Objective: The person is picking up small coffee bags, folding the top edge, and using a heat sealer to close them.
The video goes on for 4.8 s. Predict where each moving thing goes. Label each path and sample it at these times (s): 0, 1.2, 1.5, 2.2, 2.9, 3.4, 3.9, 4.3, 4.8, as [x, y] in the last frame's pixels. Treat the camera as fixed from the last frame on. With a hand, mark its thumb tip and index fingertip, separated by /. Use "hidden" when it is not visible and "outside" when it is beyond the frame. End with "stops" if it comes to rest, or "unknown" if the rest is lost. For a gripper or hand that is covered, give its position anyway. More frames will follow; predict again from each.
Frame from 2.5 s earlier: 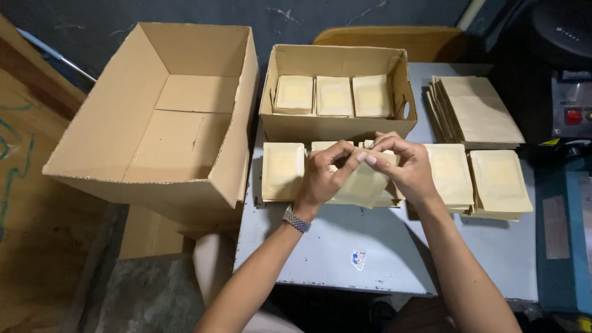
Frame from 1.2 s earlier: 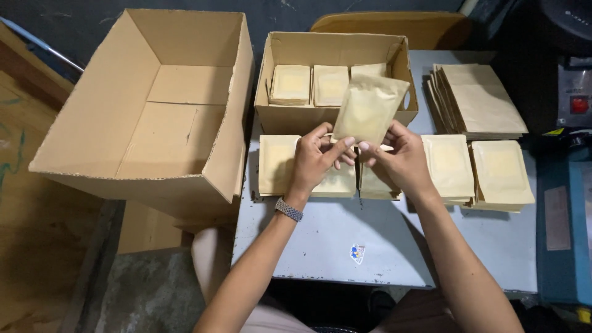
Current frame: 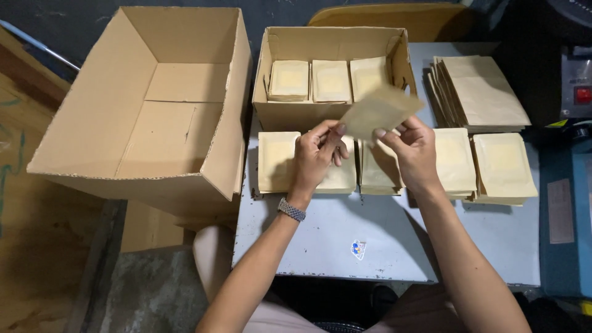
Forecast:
kraft paper coffee bag: [380, 113] [364, 150] [399, 124] [447, 112] [512, 158] [499, 163] stops
kraft paper coffee bag: [370, 76] [370, 76] [370, 76] [370, 76] [370, 76] [370, 76] [370, 76] [370, 76] [355, 72]
left hand: [342, 127]/[350, 134] [338, 127]/[346, 129] [272, 103]/[290, 101] [292, 105]/[305, 112] [301, 107]/[312, 116] [302, 108]/[313, 118] [295, 110]/[288, 99] [291, 115]/[281, 98] [285, 113]/[275, 96]
right hand: [378, 132]/[380, 116] [368, 134]/[372, 141] [416, 105]/[420, 95] [466, 94]/[476, 84] [533, 140]/[538, 127] [514, 146]/[535, 144] [496, 113]/[508, 115] [369, 86]/[369, 75] [328, 92]/[329, 82]

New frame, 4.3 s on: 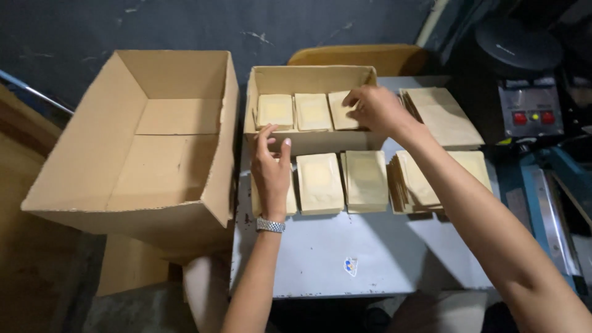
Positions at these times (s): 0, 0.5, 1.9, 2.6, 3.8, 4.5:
kraft paper coffee bag: [343, 110] [342, 104] [328, 129] [331, 161] [339, 148] [335, 154]
left hand: [286, 142]/[276, 128] [281, 140]/[271, 126] [272, 138]/[284, 138] [297, 143]/[301, 155] [341, 170]/[332, 144] [319, 152]/[318, 161]
right hand: [351, 115]/[350, 106] [314, 121]/[314, 112] [346, 110]/[344, 117] [364, 138]/[353, 158] [331, 165]/[344, 145] [363, 134]/[358, 145]

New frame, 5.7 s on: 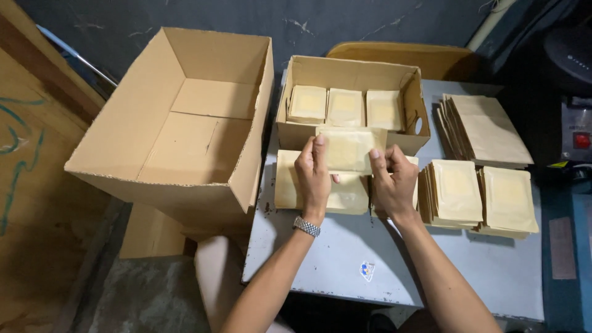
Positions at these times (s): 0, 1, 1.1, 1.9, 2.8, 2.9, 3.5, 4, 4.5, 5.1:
kraft paper coffee bag: [351, 150] [372, 158] [371, 161] [363, 154] [350, 148] [346, 147] [373, 165] [377, 165] [373, 169] [374, 171]
left hand: [319, 138]/[332, 154] [348, 149]/[351, 164] [346, 151]/[348, 166] [332, 148]/[339, 162] [321, 145]/[331, 160] [315, 144]/[325, 157] [356, 161]/[352, 165] [373, 175]/[360, 158] [351, 155]/[353, 163] [355, 161]/[354, 169]
right hand: [376, 150]/[378, 166] [407, 138]/[396, 152] [407, 138]/[397, 154] [398, 146]/[391, 162] [377, 149]/[377, 159] [372, 154]/[374, 166] [409, 143]/[398, 154] [415, 143]/[406, 155] [413, 147]/[400, 162] [414, 146]/[402, 164]

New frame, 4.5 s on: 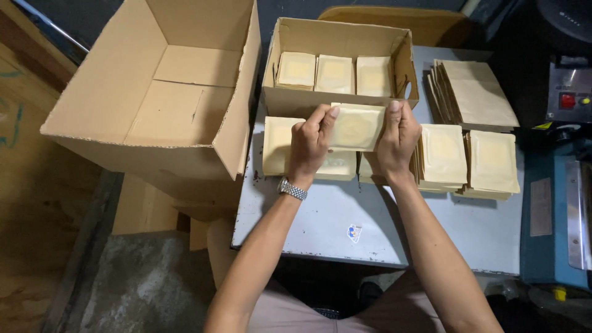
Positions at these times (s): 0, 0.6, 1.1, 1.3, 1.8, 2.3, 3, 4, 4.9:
kraft paper coffee bag: [358, 128] [359, 129] [355, 125] [358, 125] [383, 130] [441, 147] [567, 203] [582, 208] [590, 207]
left hand: [335, 111]/[338, 120] [340, 116]/[339, 125] [333, 114]/[331, 119] [345, 124]/[333, 122] [365, 125]/[354, 121] [424, 138]/[409, 133] [559, 201]/[529, 167] [573, 198]/[552, 170] [537, 195]/[571, 173]
right hand: [399, 104]/[386, 121] [400, 103]/[388, 123] [396, 106]/[384, 125] [402, 105]/[383, 122] [409, 138]/[410, 162] [518, 182]/[508, 208] unknown

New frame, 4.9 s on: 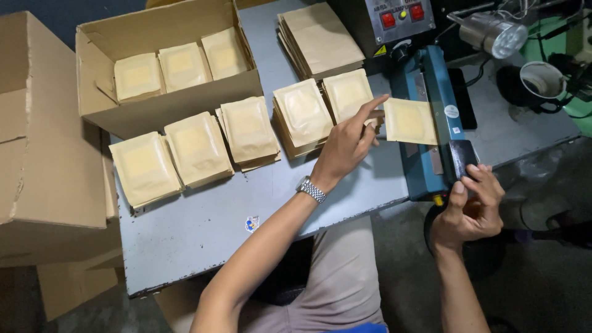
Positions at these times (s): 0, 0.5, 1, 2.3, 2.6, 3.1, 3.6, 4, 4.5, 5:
blue heat sealer lever arm: [450, 116] [448, 112] [445, 114] [446, 114] [447, 114] [449, 114] [460, 109] [462, 104] stops
left hand: [371, 126]/[385, 95] [377, 131]/[388, 101] [375, 131]/[384, 102] [375, 140]/[391, 110] [378, 143]/[395, 112] [378, 145]/[394, 115] [378, 131]/[379, 116] [375, 126]/[370, 117] stops
right hand: [461, 183]/[466, 178] [460, 183]/[464, 179] [459, 185]/[464, 178] [459, 185]/[463, 179] [459, 185]/[463, 179] [467, 187]/[466, 179] [494, 179]/[491, 165] [497, 165]/[500, 156] stops

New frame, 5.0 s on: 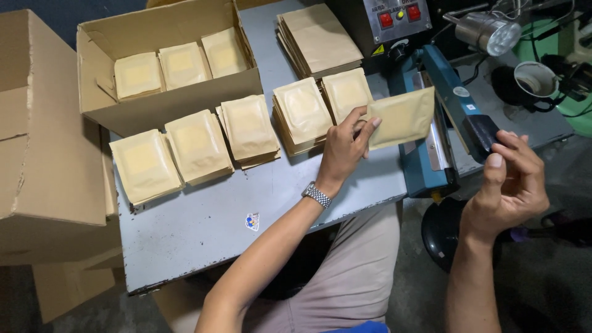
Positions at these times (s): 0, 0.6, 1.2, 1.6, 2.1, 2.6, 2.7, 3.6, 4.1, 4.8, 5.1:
kraft paper coffee bag: [401, 118] [405, 130] [407, 124] stops
blue heat sealer lever arm: [460, 99] [461, 99] [456, 105] [448, 112] stops
left hand: [377, 123]/[373, 112] [384, 130]/[387, 126] [399, 149]/[395, 116] [400, 149]/[395, 117] [400, 152]/[390, 110] [400, 150]/[388, 105] [400, 150]/[388, 103] [401, 149]/[385, 100] stops
right hand: [495, 156]/[497, 147] [497, 154]/[498, 146] [483, 167]/[485, 159] [465, 179]/[468, 172] [463, 183]/[463, 175] stops

